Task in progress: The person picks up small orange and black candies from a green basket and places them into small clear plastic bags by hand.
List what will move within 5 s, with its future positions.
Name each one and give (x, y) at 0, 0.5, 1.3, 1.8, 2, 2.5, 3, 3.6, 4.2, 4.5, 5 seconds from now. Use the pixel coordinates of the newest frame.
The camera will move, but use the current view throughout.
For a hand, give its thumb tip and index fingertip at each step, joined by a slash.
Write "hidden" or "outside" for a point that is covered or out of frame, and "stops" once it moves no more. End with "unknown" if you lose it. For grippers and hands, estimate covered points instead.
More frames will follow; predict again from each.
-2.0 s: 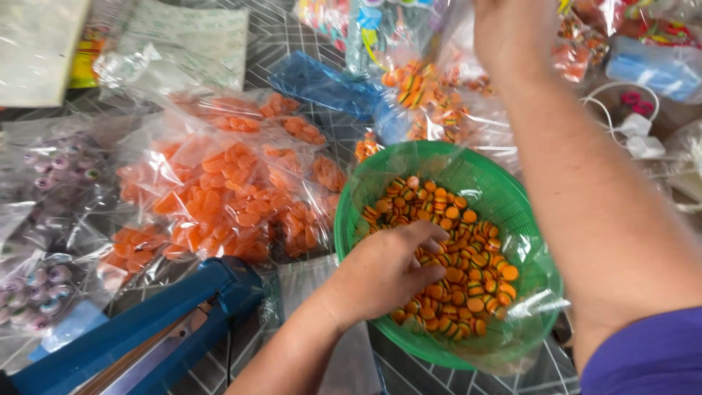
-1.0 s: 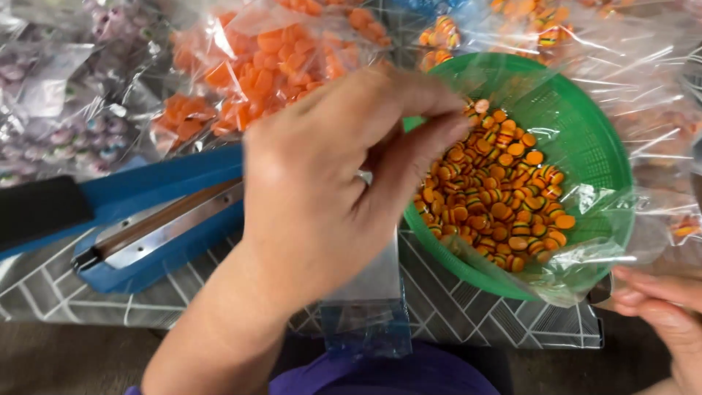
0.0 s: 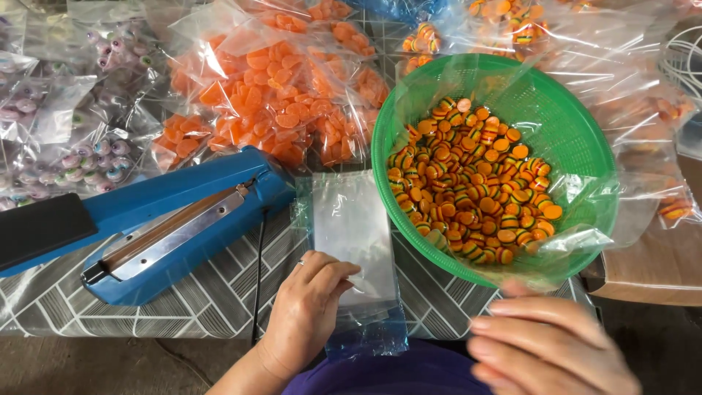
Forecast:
small clear plastic bag: (353, 247) (392, 338) (414, 189) (430, 199) (444, 197) (438, 191) (486, 200) (498, 182) (479, 181) (509, 189) (496, 179)
handful of orange striped burger candies: hidden hidden hidden hidden hidden (525, 145) (541, 126) (565, 88) (522, 107) (526, 117) (491, 148)
left hand: (345, 276)/(354, 269) (386, 314)/(389, 319) (393, 143)/(417, 147) (395, 157)/(412, 139) (405, 164)/(413, 137) (407, 157)/(418, 138) (473, 151)/(480, 160) (509, 114)/(492, 152) (482, 99)/(500, 75) (518, 161)/(494, 51) (516, 180)/(531, 130)
right hand: (462, 363)/(468, 330) (422, 337)/(419, 320) (445, 190)/(438, 173) (456, 164)/(438, 151) (447, 176)/(436, 156) (532, 145)/(517, 117) (551, 136)/(546, 98) (577, 96)/(565, 55) (560, 91)/(542, 56) (525, 106)/(545, 102) (512, 156)/(509, 146)

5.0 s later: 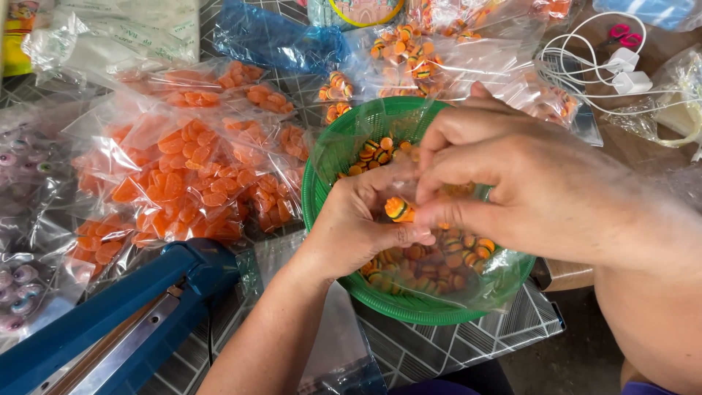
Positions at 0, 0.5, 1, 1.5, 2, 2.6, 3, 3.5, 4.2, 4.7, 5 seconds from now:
small clear plastic bag: (422, 230) (429, 233) (400, 188) (398, 195) (404, 197) (404, 199) (404, 199) (401, 200) (416, 216) (414, 219) (419, 233)
handful of orange striped burger candies: (406, 211) (427, 225) (384, 188) (386, 195) (390, 193) (391, 200) (392, 199) (390, 201) (408, 211) (405, 212) (419, 227)
handful of orange striped burger candies: hidden hidden hidden hidden (482, 187) (457, 200) (444, 207) (463, 162) (436, 173) (414, 202) (430, 220)
left hand: (436, 236)/(438, 184) (434, 254)/(445, 209) (397, 208)/(403, 159) (397, 213)/(405, 172) (402, 211)/(409, 172) (403, 218)/(410, 178) (404, 219)/(412, 180) (405, 222)/(410, 181) (426, 237)/(438, 179) (433, 223)/(425, 195) (432, 238)/(433, 200)
right hand: (424, 219)/(420, 208) (434, 212)/(393, 202) (448, 235)/(421, 215) (446, 242)/(410, 218) (500, 207)/(469, 168) (433, 206)/(423, 198) (435, 221)/(427, 222) (449, 187)/(437, 172) (436, 175)/(408, 181) (404, 192)/(394, 192) (410, 208)/(388, 198)

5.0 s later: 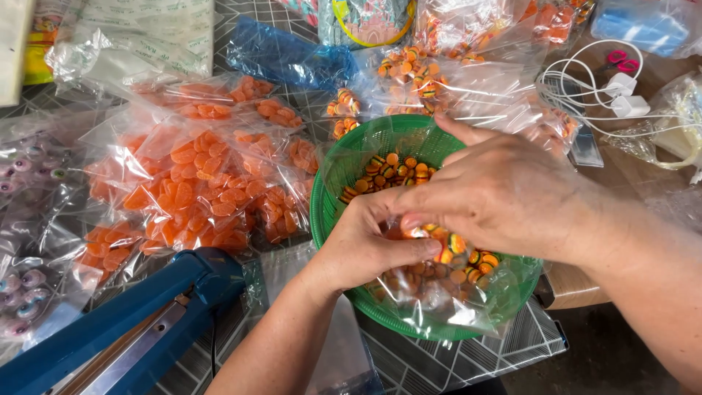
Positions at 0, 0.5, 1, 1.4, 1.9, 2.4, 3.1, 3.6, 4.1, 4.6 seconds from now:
small clear plastic bag: (428, 247) (483, 159) (476, 117) (447, 169) (447, 234) (390, 165) (343, 108) stops
small clear plastic bag: hidden hidden hidden hidden hidden hidden (303, 310) (313, 336) outside outside
handful of orange striped burger candies: (428, 241) (466, 189) (441, 146) (420, 197) (446, 288) hidden hidden hidden hidden hidden
handful of orange striped burger candies: (439, 235) (481, 162) (455, 131) (428, 185) (456, 270) hidden hidden hidden hidden hidden
left hand: (441, 252)/(442, 215) (420, 236)/(418, 188) (355, 186)/(344, 146) (421, 232)/(398, 155) (458, 298)/(462, 222) (289, 328)/(290, 315) (308, 380)/(321, 361) (305, 348)/(290, 332) outside outside
right hand: (420, 223)/(399, 212) (531, 113)/(482, 81) (488, 39)/(471, 25) (440, 121)/(413, 103) (452, 155)/(421, 152) unknown

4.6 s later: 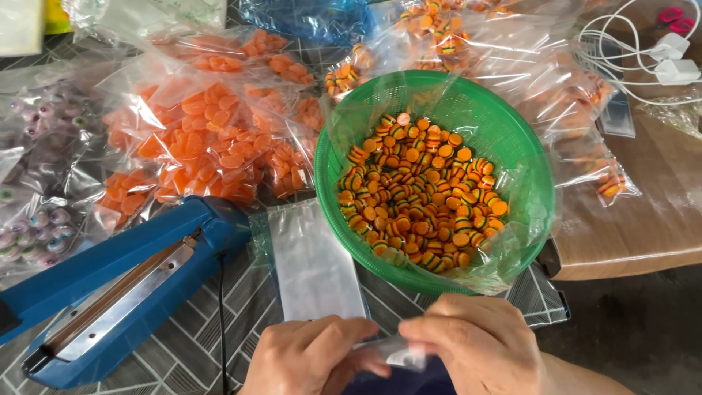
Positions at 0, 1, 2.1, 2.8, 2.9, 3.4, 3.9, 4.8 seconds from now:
small clear plastic bag: (389, 357) (389, 201) (424, 193) (416, 205) (417, 209) (404, 176) (404, 181) (404, 182)
handful of orange striped burger candies: hidden hidden (445, 126) (388, 186) (388, 193) (373, 200) stops
left hand: (386, 354)/(371, 334) (348, 169)/(363, 204) (393, 158)/(401, 171) (422, 219)/(422, 168) (420, 218)/(418, 161) (394, 210)/(395, 165) (397, 212)/(398, 171) (396, 213)/(399, 171)
right hand: (414, 331)/(410, 323) (435, 163)/(414, 160) (444, 143)/(437, 111) (424, 164)/(424, 170) (416, 154)/(421, 159) (451, 172)/(431, 133) (441, 177)/(436, 164) (444, 173)/(429, 167)

